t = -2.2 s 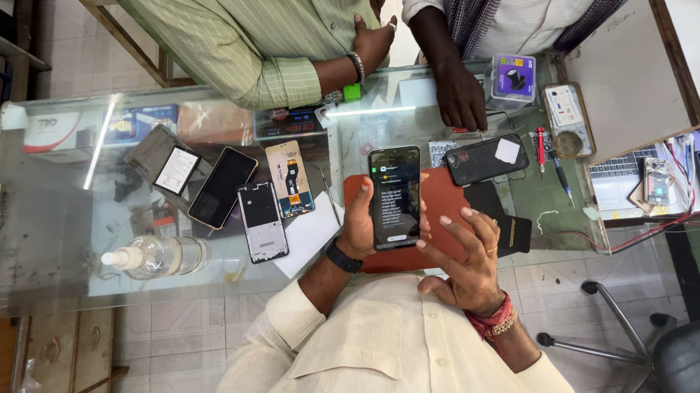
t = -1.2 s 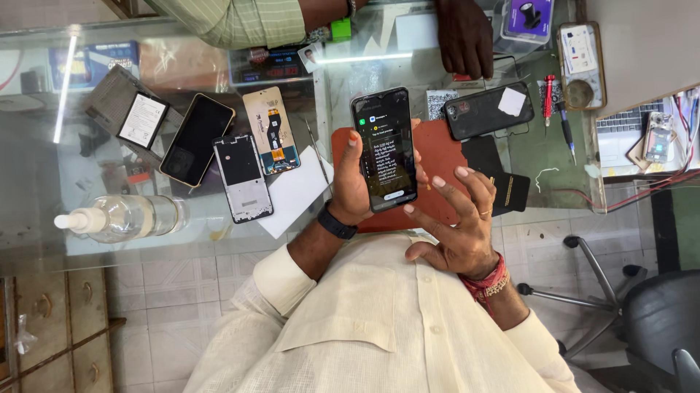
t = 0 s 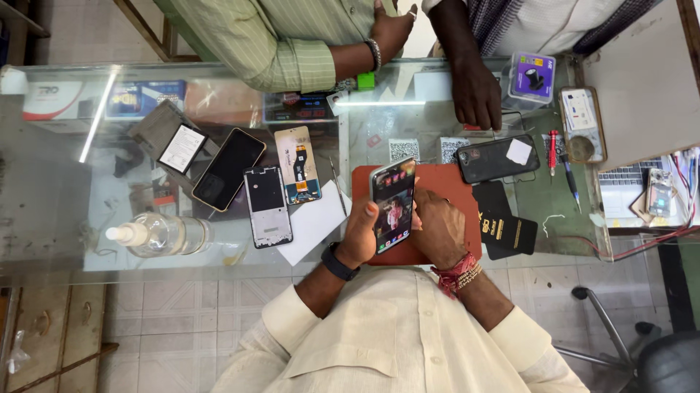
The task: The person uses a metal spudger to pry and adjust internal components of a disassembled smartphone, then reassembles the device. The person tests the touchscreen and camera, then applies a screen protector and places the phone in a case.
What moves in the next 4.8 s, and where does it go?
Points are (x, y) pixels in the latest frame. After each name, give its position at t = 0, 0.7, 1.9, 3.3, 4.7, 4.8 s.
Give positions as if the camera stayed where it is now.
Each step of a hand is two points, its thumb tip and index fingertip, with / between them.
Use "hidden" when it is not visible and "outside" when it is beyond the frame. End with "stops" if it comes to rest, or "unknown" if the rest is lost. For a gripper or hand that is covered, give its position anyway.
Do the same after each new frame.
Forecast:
smartphone with silver edges: (393, 205) (404, 204) (486, 213) (492, 204) (493, 200) (499, 199)
flat metal spudger: hidden (519, 194) (542, 188) (543, 183) (546, 175) (548, 175)
left hand: (369, 205)/(409, 183) (414, 230)/(412, 189) (470, 218)/(472, 204) (482, 217)/(475, 182) (502, 213)/(474, 184) (503, 211)/(482, 183)
right hand: (407, 208)/(415, 198) (513, 214)/(518, 219) (470, 222)/(476, 208) (489, 201)/(505, 200) (508, 197)/(517, 189) (511, 195)/(523, 190)

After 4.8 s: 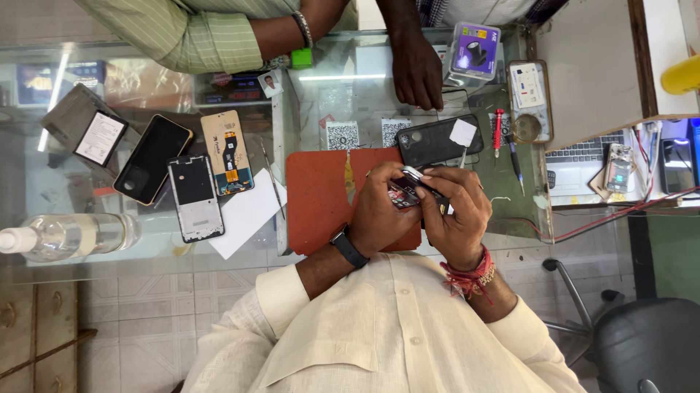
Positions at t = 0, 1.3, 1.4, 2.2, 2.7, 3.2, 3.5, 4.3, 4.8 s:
smartphone with silver edges: (411, 189) (417, 190) (418, 189) (347, 190) (339, 198) (330, 199) (344, 198) (352, 195) (333, 197)
black backing sheet with gold lettering: (467, 217) (467, 217) (467, 217) (467, 217) (438, 221) (462, 216) (511, 207) (485, 169) (410, 217)
flat metal spudger: (463, 162) (461, 159) (463, 159) (453, 190) (453, 190) (443, 190) (442, 175) stops
left hand: (424, 199)/(397, 172) (433, 199)/(415, 168) (433, 199)/(417, 168) (354, 211)/(360, 160) (340, 224)/(348, 178) (381, 233)/(388, 199) (356, 228)/(357, 181) (347, 216)/(361, 177) (336, 227)/(343, 173)
right hand: (420, 185)/(427, 180) (431, 178)/(432, 178) (430, 178)/(433, 175) (490, 193)/(497, 191) (450, 263)/(454, 228) (489, 223)/(475, 206) (537, 201)/(524, 194) (488, 206)/(485, 191) (415, 243)/(423, 232)

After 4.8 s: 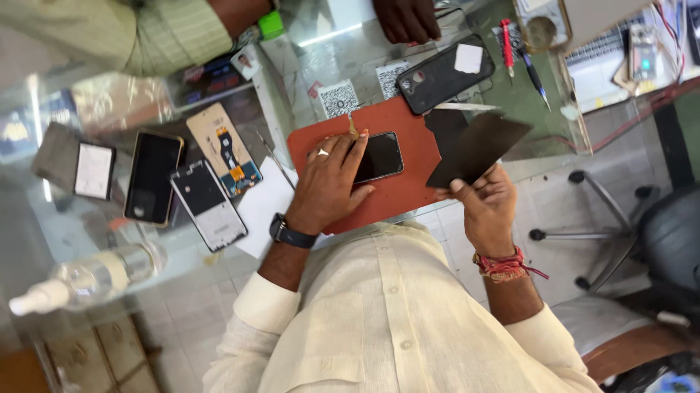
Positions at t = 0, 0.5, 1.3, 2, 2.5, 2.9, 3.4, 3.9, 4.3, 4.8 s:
smartphone with silver edges: (360, 160) (360, 182) stops
black backing sheet with gold lettering: (479, 151) (466, 145) (439, 147) (423, 180) (428, 177) (430, 177) (449, 155) (432, 143) (415, 130) (382, 130)
left hand: (369, 190)/(364, 132) (371, 216)/(379, 163) (381, 211)/(387, 165) (381, 213)/(388, 165) unknown
right hand: (456, 185)/(462, 172) (448, 185)/(452, 176) (424, 168)/(426, 164) (424, 180)/(430, 168) (423, 174)/(426, 170) (418, 175)/(419, 169) (418, 181)/(421, 188) (412, 176)/(415, 177) (420, 163)/(429, 158) (399, 152)/(406, 140)

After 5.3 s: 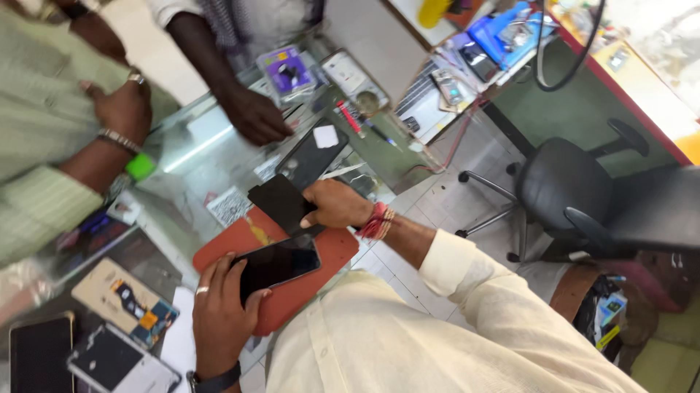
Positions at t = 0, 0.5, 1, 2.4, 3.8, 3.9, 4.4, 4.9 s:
smartphone with silver edges: (276, 264) (273, 260) (271, 262) (262, 265) stops
black backing sheet with gold lettering: (284, 205) (310, 199) (328, 207) (336, 233) (324, 253) (327, 260) (323, 262) (323, 249)
left hand: (267, 289)/(242, 260) (266, 285)/(239, 256) (268, 288)/(237, 259) (259, 294)/(230, 258) (250, 299)/(226, 258) stops
right hand: (304, 226)/(312, 210) (315, 231)/(341, 220) (319, 240)/(335, 243) (334, 245)/(334, 240) (320, 264)/(321, 264) (318, 272)/(319, 273) (313, 271)/(314, 270) (321, 259)/(321, 254)

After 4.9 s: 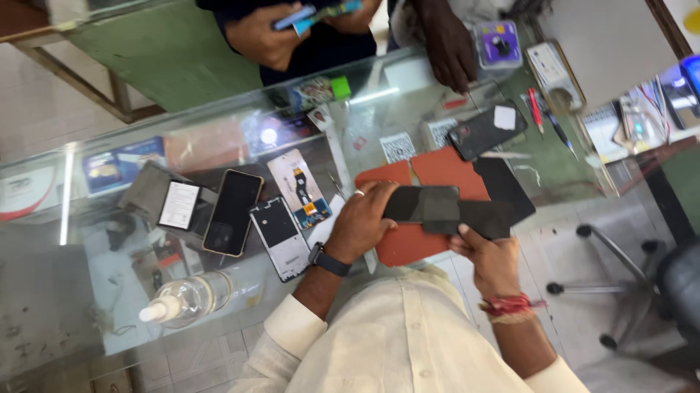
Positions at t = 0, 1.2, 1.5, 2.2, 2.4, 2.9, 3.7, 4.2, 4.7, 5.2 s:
smartphone with silver edges: (418, 204) (428, 200) (430, 201) (427, 199) (429, 200) (430, 200) (431, 199) (431, 200) (426, 202) (434, 202)
black backing sheet with gold lettering: (470, 218) (438, 164) (431, 164) (397, 164) (398, 168) (399, 168) (396, 180) (427, 199) (426, 202) (416, 83)
left hand: (395, 227)/(395, 183) (406, 221)/(394, 181) (407, 220)/(395, 179) (406, 218)/(390, 178) (407, 217)/(385, 184) (410, 215)/(385, 182) (408, 214)/(381, 180) (410, 216)/(382, 174) (409, 219)/(382, 172) (425, 231)/(412, 189)
right hand: (464, 226)/(465, 223) (447, 176)/(454, 175) (440, 175)/(444, 173) (413, 171)/(428, 163) (415, 177)/(427, 168) (411, 163)/(416, 162) (397, 170)/(397, 168) (406, 174)/(411, 175) (402, 179)/(404, 177) (432, 75)/(436, 73)

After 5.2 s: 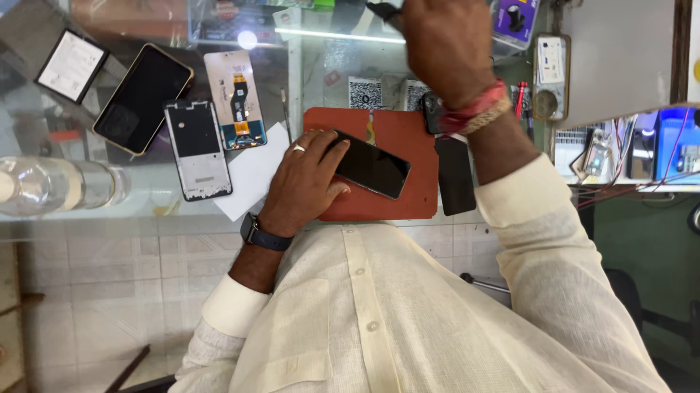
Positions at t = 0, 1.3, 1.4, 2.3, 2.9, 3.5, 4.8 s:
smartphone with silver edges: (365, 165) (308, 169) (306, 172) (330, 178) (336, 173) (345, 171) (377, 176)
black backing sheet with gold lettering: (387, 13) (410, 67) (417, 62) stops
left hand: (346, 191)/(345, 142) (315, 198)/(282, 146) (312, 200)/(278, 150) (331, 201)/(305, 162) (340, 203)/(314, 157) (344, 195)/(322, 153) (377, 202)/(366, 154)
right hand: (411, 11)/(416, 11) (413, 89)/(407, 74) (380, 131)/(378, 110) (365, 171)/(357, 158) (364, 165)/(357, 148) (403, 129)/(403, 118) (401, 210)/(430, 204)

